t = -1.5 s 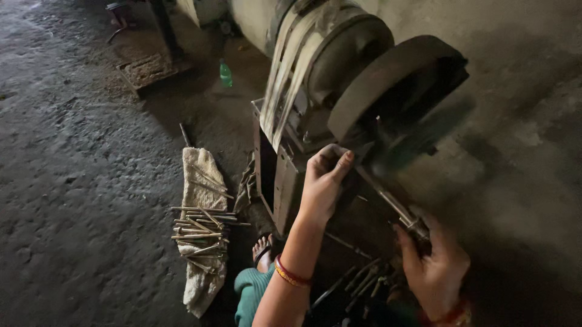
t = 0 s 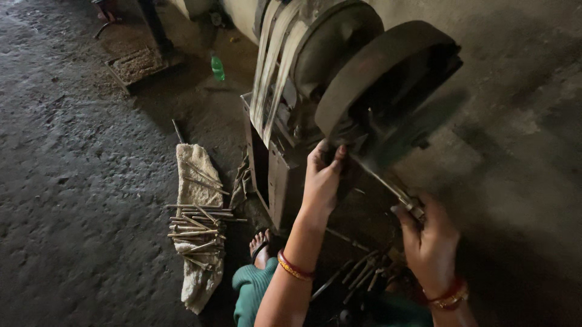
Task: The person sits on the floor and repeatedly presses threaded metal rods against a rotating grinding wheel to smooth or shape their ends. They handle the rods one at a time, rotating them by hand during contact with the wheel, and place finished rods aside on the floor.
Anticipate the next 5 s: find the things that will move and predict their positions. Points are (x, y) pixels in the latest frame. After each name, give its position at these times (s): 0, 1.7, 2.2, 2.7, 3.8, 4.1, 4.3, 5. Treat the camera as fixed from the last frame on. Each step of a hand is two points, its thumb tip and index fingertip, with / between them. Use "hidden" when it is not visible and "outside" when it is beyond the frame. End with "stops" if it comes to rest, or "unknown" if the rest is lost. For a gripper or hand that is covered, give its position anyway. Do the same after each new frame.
long threaded metal bolt: (388, 185) hidden hidden (397, 202) (399, 207) (398, 211) (402, 219) (399, 217)

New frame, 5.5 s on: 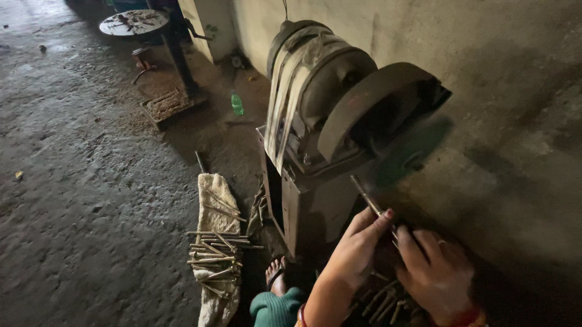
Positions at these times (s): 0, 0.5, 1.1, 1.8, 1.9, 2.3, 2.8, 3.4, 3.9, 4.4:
left hand: (386, 211)/(398, 205) (388, 215)/(400, 207) (396, 221)/(408, 215) (384, 211)/(396, 199) (383, 208)/(395, 196) (394, 218)/(407, 206) (390, 218)/(404, 207) (395, 219)/(410, 209) (395, 221)/(411, 216) (396, 218)/(409, 217)
right hand: (403, 255)/(402, 230) (404, 252)/(403, 234) (407, 262)/(411, 243) (392, 231)/(398, 220) (391, 230)/(395, 217) (404, 241)/(406, 229) (409, 241)/(405, 231) (409, 247)/(408, 238) (407, 268)/(413, 244) (410, 258)/(414, 245)

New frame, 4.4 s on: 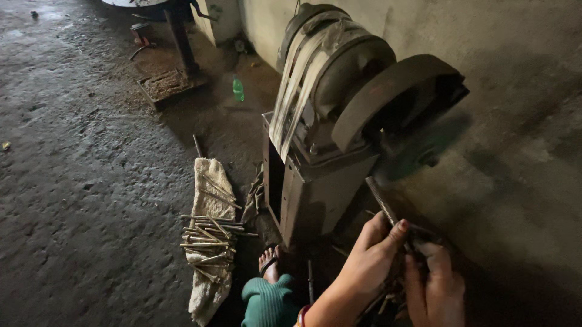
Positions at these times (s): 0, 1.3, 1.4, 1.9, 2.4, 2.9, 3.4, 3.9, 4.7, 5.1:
long threaded metal bolt: (393, 219) (391, 210) (390, 208) (390, 205) (390, 207) (394, 210) (392, 213) (395, 216) stops
left hand: (405, 218)/(417, 218) (399, 206)/(415, 201) (398, 205)/(412, 199) (396, 203)/(409, 198) (395, 209)/(409, 201) (401, 208)/(415, 204) (402, 213)/(417, 203) (406, 217)/(417, 215) stops
right hand: (412, 259)/(417, 246) (411, 242)/(421, 228) (410, 240)/(420, 226) (411, 233)/(417, 227) (406, 250)/(412, 229) (415, 240)/(421, 235) (407, 257)/(415, 242) (415, 250)/(422, 247) (408, 262)/(417, 250) (417, 255)/(424, 251)

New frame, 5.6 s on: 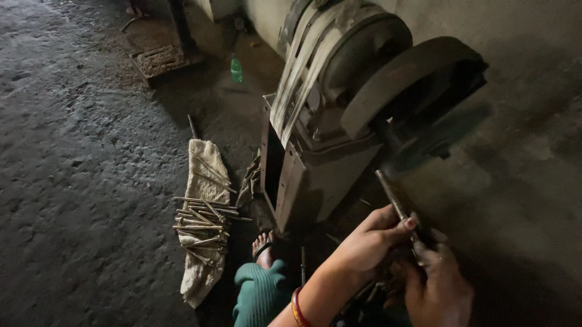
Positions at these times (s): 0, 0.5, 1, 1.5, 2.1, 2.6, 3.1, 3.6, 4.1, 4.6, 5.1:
left hand: (410, 220)/(423, 217) (415, 216)/(423, 209) (413, 213)/(422, 212) (414, 217)/(422, 206) (416, 218)/(421, 210) (414, 217)/(422, 204) (408, 216)/(417, 207) (405, 210)/(416, 201) (406, 206)/(414, 198) (407, 206)/(415, 197) (405, 203)/(415, 203)
right hand: (409, 261)/(420, 245) (430, 253)/(427, 250) (408, 250)/(425, 239) (420, 248)/(426, 242) (423, 250)/(427, 244) (426, 255)/(418, 246) (420, 257)/(419, 244) (403, 250)/(418, 236) (418, 238)/(418, 232) (427, 235)/(401, 237) (404, 242)/(424, 225)

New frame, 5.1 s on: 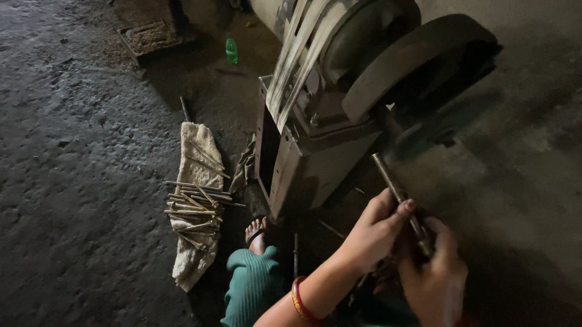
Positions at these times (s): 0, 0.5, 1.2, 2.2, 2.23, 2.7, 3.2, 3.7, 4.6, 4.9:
right hand: (408, 239)/(430, 222) (412, 229)/(411, 230) (404, 262)/(412, 228) (421, 234)/(411, 224) (421, 233)/(409, 226) (400, 253)/(409, 227) (417, 229)/(422, 222) (400, 253)/(420, 223) (411, 232)/(410, 232) (419, 225)/(404, 225)

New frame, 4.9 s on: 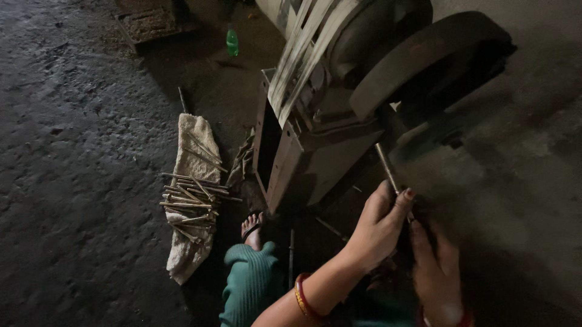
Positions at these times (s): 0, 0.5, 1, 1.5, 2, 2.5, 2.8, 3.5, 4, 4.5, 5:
left hand: (411, 190)/(416, 194) (412, 191)/(420, 192) (410, 187)/(420, 186) (409, 189)/(421, 180) (408, 188)/(419, 184) (407, 187)/(421, 186) (409, 187)/(421, 186) (403, 187)/(414, 183) (404, 186)/(416, 186) (404, 185)/(416, 185) (401, 183)/(417, 183)
right hand: (420, 224)/(405, 223) (399, 256)/(420, 210) (414, 226)/(427, 219) (424, 228)/(413, 237) (400, 260)/(419, 216) (411, 225)/(424, 221) (419, 224)/(412, 224) (395, 253)/(406, 209) (409, 223)/(410, 228) (417, 246)/(423, 222) (413, 215)/(415, 223)

